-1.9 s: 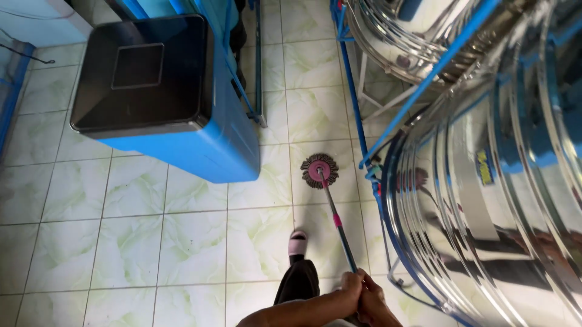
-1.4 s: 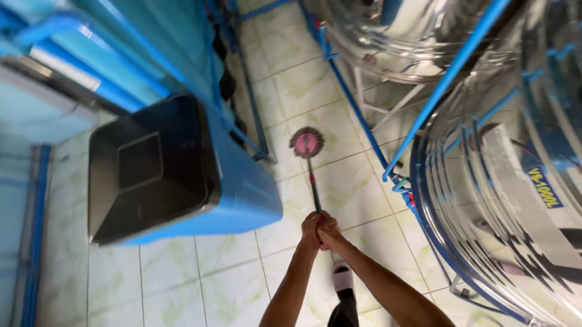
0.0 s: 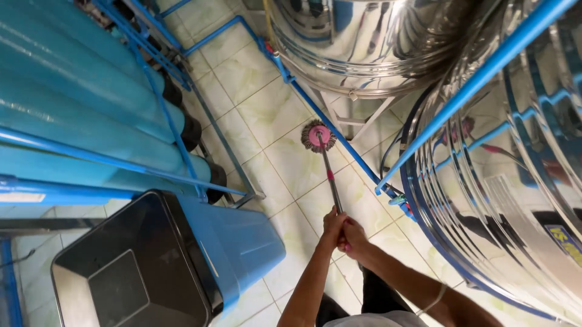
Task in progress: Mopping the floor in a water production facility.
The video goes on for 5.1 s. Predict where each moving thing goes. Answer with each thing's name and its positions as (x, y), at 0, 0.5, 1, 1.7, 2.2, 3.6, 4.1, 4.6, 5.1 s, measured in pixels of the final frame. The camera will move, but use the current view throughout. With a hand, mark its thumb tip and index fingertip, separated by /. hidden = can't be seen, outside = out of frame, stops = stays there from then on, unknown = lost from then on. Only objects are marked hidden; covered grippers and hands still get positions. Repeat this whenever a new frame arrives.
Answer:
pink spin mop: (330, 175) (337, 258) (341, 264) (325, 279) (342, 265) outside outside outside outside
left hand: (346, 214)/(345, 213) (384, 277)/(389, 263) (349, 309)/(354, 294) (309, 319)/(304, 293) (318, 308)/(323, 288) outside outside outside outside
right hand: (344, 221)/(339, 220) outside unknown

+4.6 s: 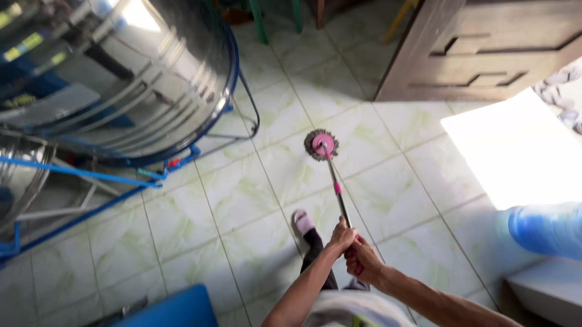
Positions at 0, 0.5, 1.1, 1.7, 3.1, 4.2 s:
pink spin mop: (337, 188) (384, 242) (363, 145) (347, 81) outside outside
left hand: (356, 230)/(344, 218) (406, 286)/(390, 272) (378, 181)/(369, 176) (362, 115)/(357, 114) outside outside
right hand: (351, 236)/(351, 240) (407, 302)/(404, 294) (373, 186)/(372, 182) (356, 109)/(354, 106) outside outside

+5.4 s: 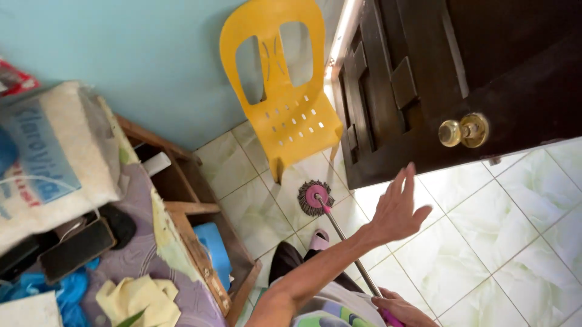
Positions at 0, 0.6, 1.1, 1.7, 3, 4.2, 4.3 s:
pink spin mop: (344, 238) (318, 241) (332, 216) (338, 210) (363, 144) (398, 163) (402, 170)
dark wooden door with brass knob: (455, 77) (435, 38) (451, 55) (465, 45) outside (480, 8) (480, 8)
left hand: (428, 210)/(407, 168) (442, 142)/(472, 118) (492, 137)/(523, 135) (532, 121)/(570, 109) (518, 112)/(542, 89) (388, 207)/(381, 202) (390, 211)/(385, 207)
right hand: (376, 301)/(379, 290) (319, 288)/(331, 279) (317, 256)/(323, 256) (317, 243)/(328, 241) (361, 201)/(363, 197) (405, 195)/(400, 195) (405, 202)/(400, 201)

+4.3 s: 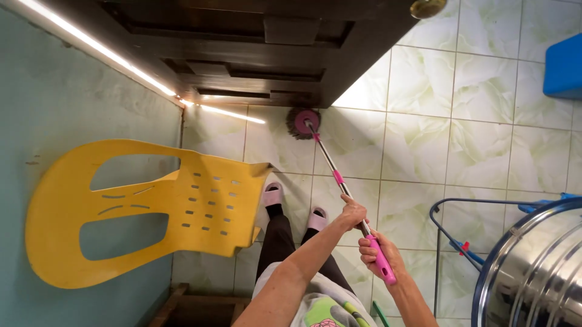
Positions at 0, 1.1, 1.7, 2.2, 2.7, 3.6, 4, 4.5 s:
pink spin mop: (338, 177) (233, 167) (341, 219) (357, 210) (342, 217) (348, 194) (345, 249) (381, 174)
left hand: (362, 209)/(355, 207) (256, 181)/(253, 183) (360, 246)/(343, 232) (371, 240)/(362, 229) (347, 257)/(343, 253) (344, 239)/(342, 235) (342, 295)/(337, 290) (366, 209)/(359, 206)
right hand: (371, 229)/(367, 234) (247, 219)/(248, 220) (373, 282)/(367, 278) (387, 261)/(380, 267) (348, 299)/(350, 285) (345, 255)/(346, 245) (339, 316)/(341, 303) (369, 224)/(369, 217)

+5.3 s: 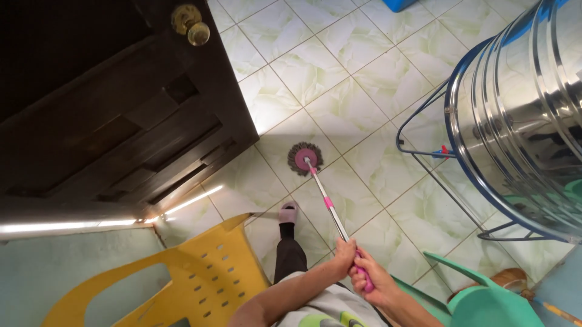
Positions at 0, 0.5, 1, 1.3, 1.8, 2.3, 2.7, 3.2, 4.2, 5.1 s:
pink spin mop: (327, 203) (326, 206) (315, 138) (318, 140) (347, 209) (344, 166) (343, 109) (333, 142) (302, 150) (335, 174)
left hand: (352, 240)/(350, 242) (346, 247)/(346, 249) (327, 172)/(323, 174) (333, 174)/(324, 167) (365, 247)/(357, 239) (355, 198)/(350, 194) (352, 141)/(347, 139) (347, 177)/(344, 181) (326, 173)/(333, 183) (366, 195)/(377, 204)
right hand: (356, 257)/(353, 244) (347, 260)/(346, 248) (324, 174)/(322, 167) (331, 181)/(330, 173) (368, 262)/(365, 252) (357, 209)/(356, 199) (353, 139)/(351, 135) (349, 182)/(346, 176) (332, 181)/(325, 174) (382, 205)/(372, 198)

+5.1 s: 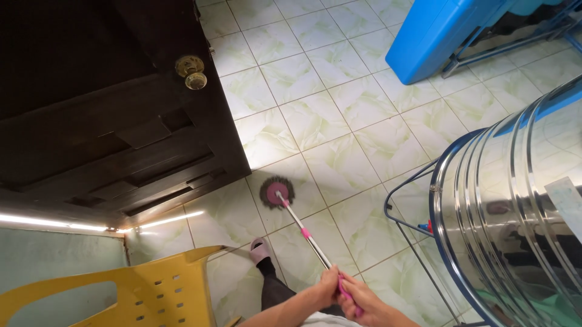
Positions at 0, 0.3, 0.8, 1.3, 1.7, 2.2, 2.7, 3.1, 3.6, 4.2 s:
pink spin mop: (306, 233) (303, 233) (277, 180) (273, 220) (275, 275) (260, 217) (290, 254) (302, 272) (297, 229) (255, 285)
left hand: (334, 262)/(343, 273) (330, 265)/(338, 276) (296, 218)/(296, 219) (295, 255)/(282, 245) (309, 315)/(313, 325) (275, 252)/(277, 260) (308, 297)/(294, 286) (310, 318)/(303, 309) (299, 261)/(299, 265) outside
right hand: (340, 280)/(333, 270) (334, 280)/(327, 271) (289, 217)/(286, 210) (289, 271)/(286, 260) outside (268, 263)/(267, 254) (308, 313)/(303, 305) outside/(312, 319) (290, 269)/(285, 267) outside

